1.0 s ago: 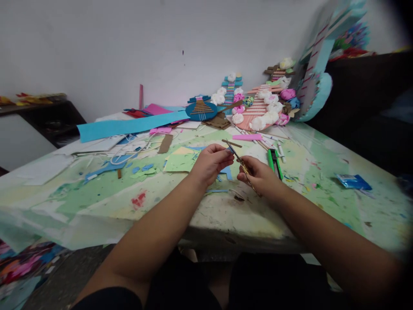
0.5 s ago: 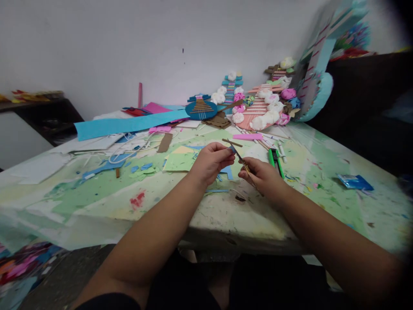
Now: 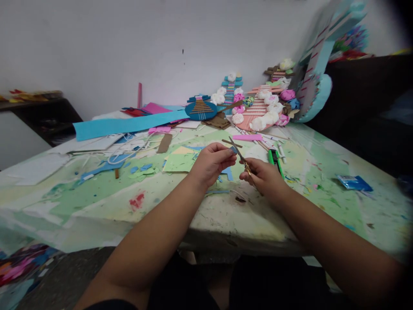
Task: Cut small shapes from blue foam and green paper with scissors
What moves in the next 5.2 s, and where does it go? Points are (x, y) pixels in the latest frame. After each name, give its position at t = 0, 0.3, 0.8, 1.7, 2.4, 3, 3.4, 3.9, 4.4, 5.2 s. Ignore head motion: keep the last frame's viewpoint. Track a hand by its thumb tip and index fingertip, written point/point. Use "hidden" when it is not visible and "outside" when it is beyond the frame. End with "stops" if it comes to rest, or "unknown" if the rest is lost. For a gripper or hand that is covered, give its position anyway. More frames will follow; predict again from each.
gold-handled scissors: (245, 163) (267, 156) (267, 155) (253, 161) (247, 164) (243, 164) (243, 165) (243, 166) (247, 164) (261, 153)
small blue foam piece: (234, 151) (237, 157) (242, 161) (234, 153) (231, 149) (234, 152) (236, 154) (237, 152) (236, 149) (240, 160)
left hand: (235, 150)/(228, 152) (239, 158)/(235, 161) (242, 164)/(243, 164) (236, 153)/(236, 149) (234, 150)/(230, 147) (236, 150)/(233, 153) (237, 150)/(235, 152) (239, 151)/(236, 153) (236, 148)/(236, 150) (246, 157)/(246, 163)
right hand: (239, 174)/(240, 168) (249, 161)/(257, 157) (249, 161)/(261, 155) (242, 170)/(250, 160) (239, 169)/(246, 166) (234, 170)/(242, 167) (234, 172)/(239, 166) (234, 171)/(242, 170) (237, 168)/(246, 168) (250, 158)/(252, 150)

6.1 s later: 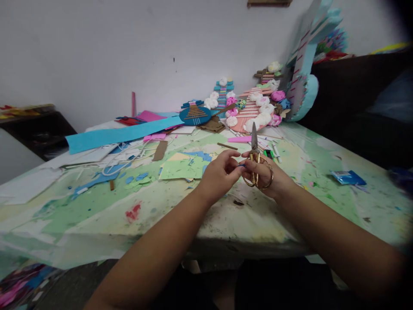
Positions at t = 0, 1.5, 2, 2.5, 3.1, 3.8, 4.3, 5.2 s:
gold-handled scissors: (255, 156) (256, 155) (251, 158) (251, 159) (241, 166) stops
small blue foam piece: (242, 166) (237, 164) (236, 166) (232, 163) (225, 155) (229, 156) stops
left hand: (244, 169)/(242, 157) (240, 164)/(236, 166) (238, 161)/(234, 167) (236, 160)/(234, 161) (229, 155)/(224, 155) (232, 157)/(226, 156) (232, 155)/(229, 156) (231, 154)/(230, 156)
right hand: (246, 161)/(245, 155) (242, 162)/(246, 155) (237, 171)/(241, 161) (238, 164)/(241, 161) (231, 177)/(245, 167) (229, 177)/(243, 170) (230, 176)/(244, 170) (229, 178)/(241, 166)

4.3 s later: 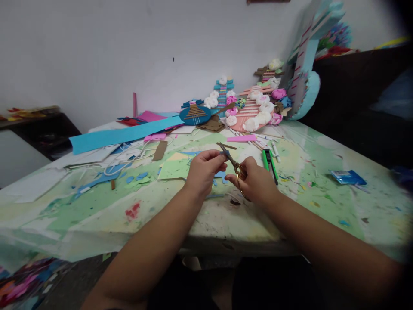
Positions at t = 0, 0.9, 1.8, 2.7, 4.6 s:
small blue foam piece: (226, 155) (225, 158) (225, 160) (221, 163) (226, 160)
left hand: (227, 156)/(225, 156) (227, 155)/(226, 156) (226, 157)/(228, 159) (221, 163)/(224, 164) (228, 162)/(224, 162)
right hand: (227, 176)/(240, 170) (225, 178)/(238, 166) (223, 179)/(234, 171) (232, 169)/(236, 172) unknown

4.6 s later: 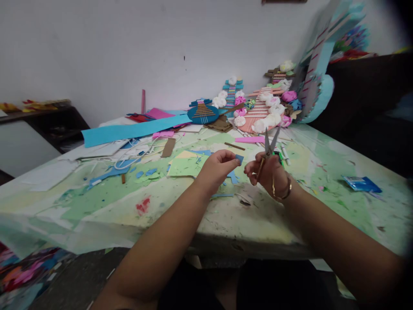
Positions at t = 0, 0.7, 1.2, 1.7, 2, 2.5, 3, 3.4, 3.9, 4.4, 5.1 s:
gold-handled scissors: hidden (269, 156) (261, 161) (253, 166) (249, 168) (247, 169) (249, 169) (248, 168) (245, 171) (261, 165) (291, 155)
small blue foam piece: (239, 159) (241, 162) (243, 161) (241, 159) (237, 156) (238, 157) (241, 158) (240, 160) (235, 162) (220, 156) (229, 155)
left hand: (241, 162)/(237, 162) (243, 164)/(238, 163) (244, 163)/(239, 162) (243, 161)/(239, 160) (240, 157)/(237, 158) (241, 160)/(239, 159) (245, 161)/(241, 160) (242, 161)/(239, 161) (233, 165)/(237, 164) (220, 159)/(220, 158) (231, 157)/(230, 155)

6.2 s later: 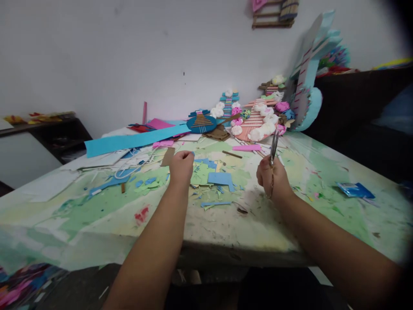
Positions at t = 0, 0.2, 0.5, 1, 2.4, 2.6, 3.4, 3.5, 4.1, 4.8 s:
gold-handled scissors: hidden hidden (260, 162) (260, 165) (242, 174) (240, 174) (238, 180) stops
blue foam sheet with a narrow tab: (220, 178) (220, 178) (220, 178) (220, 178) (214, 156) stops

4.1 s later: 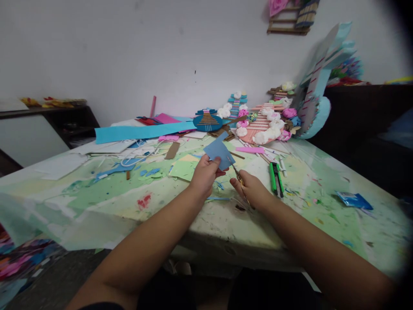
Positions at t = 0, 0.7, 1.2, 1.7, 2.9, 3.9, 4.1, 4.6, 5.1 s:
blue foam sheet with a narrow tab: (219, 154) (219, 154) (218, 154) (218, 153) (222, 154) (224, 155) (226, 157) (229, 158) (229, 159)
left hand: (222, 157)/(220, 156) (222, 157)/(221, 156) (221, 157)/(220, 155) (221, 156)/(218, 160) (225, 158)/(220, 164) (227, 160)/(223, 164) (230, 162)/(225, 166) (233, 164)/(229, 167) (233, 165)/(230, 167)
right hand: (230, 179)/(237, 183) (229, 180)/(237, 184) (228, 180)/(238, 184) (227, 182)/(237, 185) (227, 184)/(235, 185) (227, 183)/(238, 188) (228, 183)/(237, 187) (229, 182)/(239, 187) (225, 188)/(237, 187)

